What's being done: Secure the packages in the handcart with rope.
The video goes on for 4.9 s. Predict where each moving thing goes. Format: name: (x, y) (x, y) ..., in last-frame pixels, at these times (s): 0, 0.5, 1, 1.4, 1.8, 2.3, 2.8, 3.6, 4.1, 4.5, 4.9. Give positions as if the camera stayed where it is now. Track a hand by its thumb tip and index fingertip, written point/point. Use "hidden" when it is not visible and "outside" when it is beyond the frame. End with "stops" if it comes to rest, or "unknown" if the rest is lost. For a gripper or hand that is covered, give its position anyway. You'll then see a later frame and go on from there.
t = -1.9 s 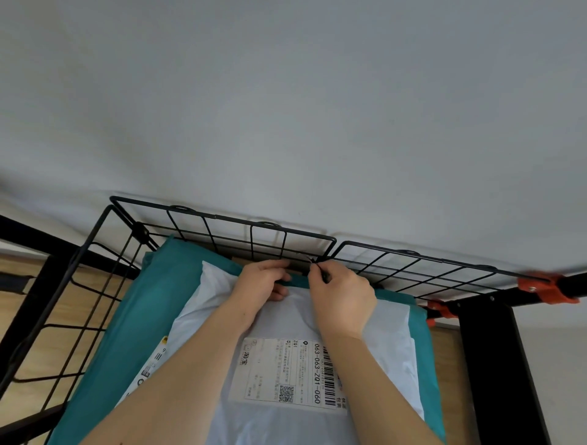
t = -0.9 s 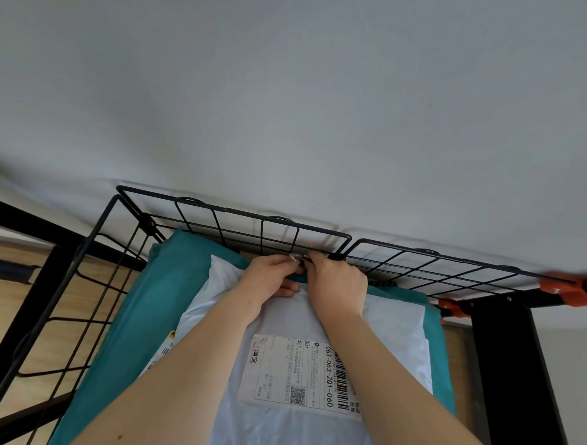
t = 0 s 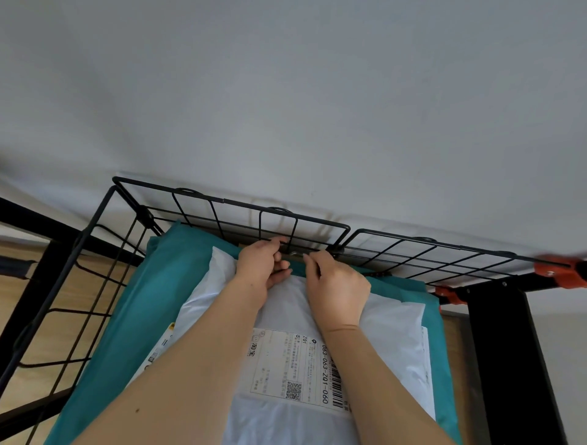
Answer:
black and red bungee cord with metal hooks: (314, 263) (315, 257) (313, 246) (310, 254) (309, 255) (314, 253) (331, 255) (320, 258) (339, 261) (371, 257) (384, 252)
left hand: (277, 242)/(288, 238) (276, 241)/(288, 238) (275, 240)/(287, 236) (288, 251)/(289, 242) (305, 255)/(316, 259) (308, 258)/(309, 263) (314, 250)/(321, 256) (308, 256)/(319, 255) (309, 260)/(306, 273) (305, 269)/(310, 273) (304, 273)/(307, 276)
right hand: (312, 252)/(314, 272) (320, 244)/(320, 264) (314, 291)/(313, 270) (319, 263)/(319, 247) (321, 254)/(319, 247) (320, 258)/(313, 251) (326, 260)/(324, 259) (333, 257)/(320, 243) (362, 266)/(357, 256) (413, 269)/(403, 256) (446, 254)/(438, 243)

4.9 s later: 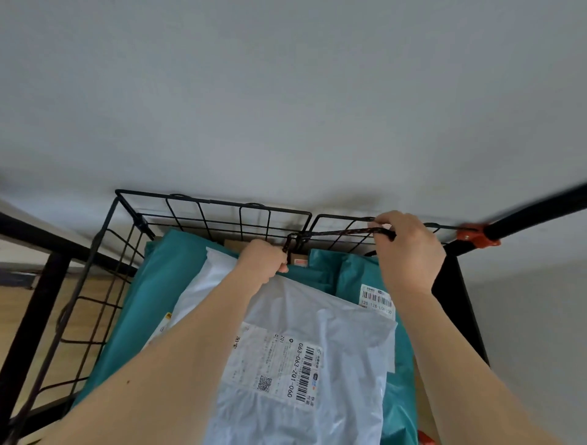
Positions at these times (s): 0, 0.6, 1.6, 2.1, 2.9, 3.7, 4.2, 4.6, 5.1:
black and red bungee cord with metal hooks: (339, 232) (353, 238) (354, 265) (352, 258) (359, 271) (368, 287) (340, 225) (311, 264) (271, 374)
left hand: (280, 257)/(282, 257) (305, 263)/(307, 266) (325, 246)/(332, 246) (335, 238)/(342, 241) (338, 240)/(341, 245) (326, 255)/(338, 266) (299, 311)/(305, 334) (269, 350)/(276, 383) outside
right hand: (383, 228)/(377, 220) (403, 240)/(393, 236) (378, 269)/(377, 257) (385, 257)/(377, 263) (409, 274)/(414, 268) (440, 251)/(424, 236) (425, 261)/(429, 263) (394, 301)/(398, 314) outside

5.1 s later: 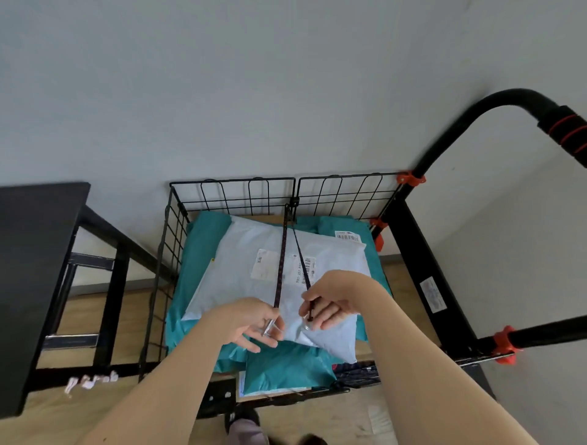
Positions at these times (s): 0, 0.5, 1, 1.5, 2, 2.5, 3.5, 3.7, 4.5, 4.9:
black and red bungee cord with metal hooks: (284, 246) (289, 266) (293, 269) (299, 276) (299, 281) stops
left hand: (277, 315)/(282, 331) (286, 347)/(290, 367) (301, 348)/(307, 364) (314, 366)/(308, 373) (319, 379)/(306, 380) (314, 379)/(309, 379) stops
right hand: (305, 296)/(304, 313) (316, 353)/(311, 368) (314, 354)/(314, 367) (318, 361)/(321, 361) (316, 356)/(314, 358) (314, 357)/(314, 356) (313, 363)/(314, 357) (312, 361)/(312, 362) stops

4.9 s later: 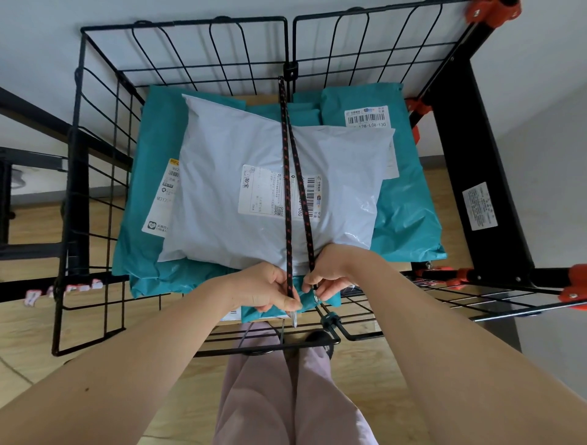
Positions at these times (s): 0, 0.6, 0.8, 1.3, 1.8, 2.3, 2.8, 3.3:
left hand: (298, 309)/(296, 303) (297, 316)/(295, 310) (294, 318)/(292, 310) (299, 310)/(285, 309) (315, 284)/(289, 296) (311, 279)/(290, 295) (311, 279)/(290, 295) (292, 238)/(273, 260)
right hand: (305, 284)/(305, 286) (305, 286)/(305, 288) (305, 285)/(304, 288) (307, 279)/(312, 279) (330, 296)/(339, 296) (329, 305)/(332, 302) (330, 293)/(334, 294) (341, 277)/(349, 273)

